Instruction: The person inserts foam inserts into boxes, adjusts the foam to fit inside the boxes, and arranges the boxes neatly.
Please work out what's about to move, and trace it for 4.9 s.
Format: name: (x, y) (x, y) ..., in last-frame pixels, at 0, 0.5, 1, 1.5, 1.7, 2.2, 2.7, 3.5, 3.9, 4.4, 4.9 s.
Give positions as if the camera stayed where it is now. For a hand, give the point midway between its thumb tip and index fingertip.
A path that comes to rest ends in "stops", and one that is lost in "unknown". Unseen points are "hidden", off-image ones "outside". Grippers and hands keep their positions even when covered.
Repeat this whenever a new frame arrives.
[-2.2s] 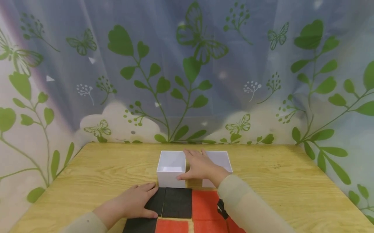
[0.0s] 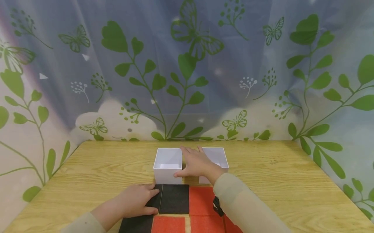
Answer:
black foam square: (151, 199) (149, 195) (147, 186) (143, 182) (138, 179) (135, 167) (153, 166) (160, 163) stops
left hand: (161, 198) (154, 198) (147, 187) (140, 184) (136, 181) (134, 171) (163, 172) (169, 161) (169, 162) (166, 167) (163, 168)

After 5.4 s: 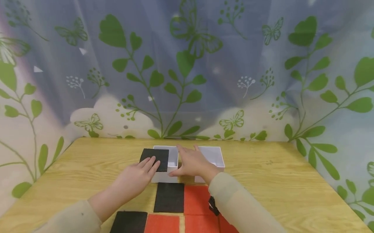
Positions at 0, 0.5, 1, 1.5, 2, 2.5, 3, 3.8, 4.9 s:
black foam square: (154, 159) (157, 158) (161, 157) (163, 156) (165, 155) (165, 155) (168, 155) (169, 156) (165, 155)
left hand: (157, 166) (159, 164) (164, 163) (166, 161) (167, 161) (168, 160) (174, 153) (177, 152) (163, 147)

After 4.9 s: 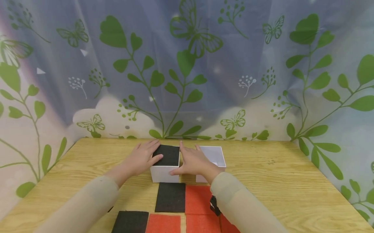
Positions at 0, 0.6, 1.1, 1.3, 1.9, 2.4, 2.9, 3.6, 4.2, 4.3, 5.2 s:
left hand: (164, 147) (160, 149) (160, 150) (161, 150) (160, 155) (165, 155) (174, 155) (176, 158) (174, 164) (174, 165) (168, 164)

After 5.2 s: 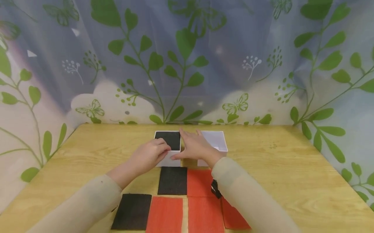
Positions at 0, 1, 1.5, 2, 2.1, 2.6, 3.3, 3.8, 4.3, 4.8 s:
left hand: (170, 150) (147, 190) unknown

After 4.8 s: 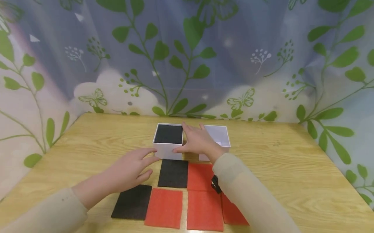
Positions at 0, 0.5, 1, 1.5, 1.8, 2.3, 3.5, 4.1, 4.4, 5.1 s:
black foam square: (133, 203) (133, 203) (136, 192) (140, 183) (146, 173) (155, 163) (166, 141) (169, 138) stops
left hand: (158, 163) (145, 197) (147, 190) (151, 181) (155, 172) (164, 163) (173, 149) (177, 146) (175, 145) (170, 147)

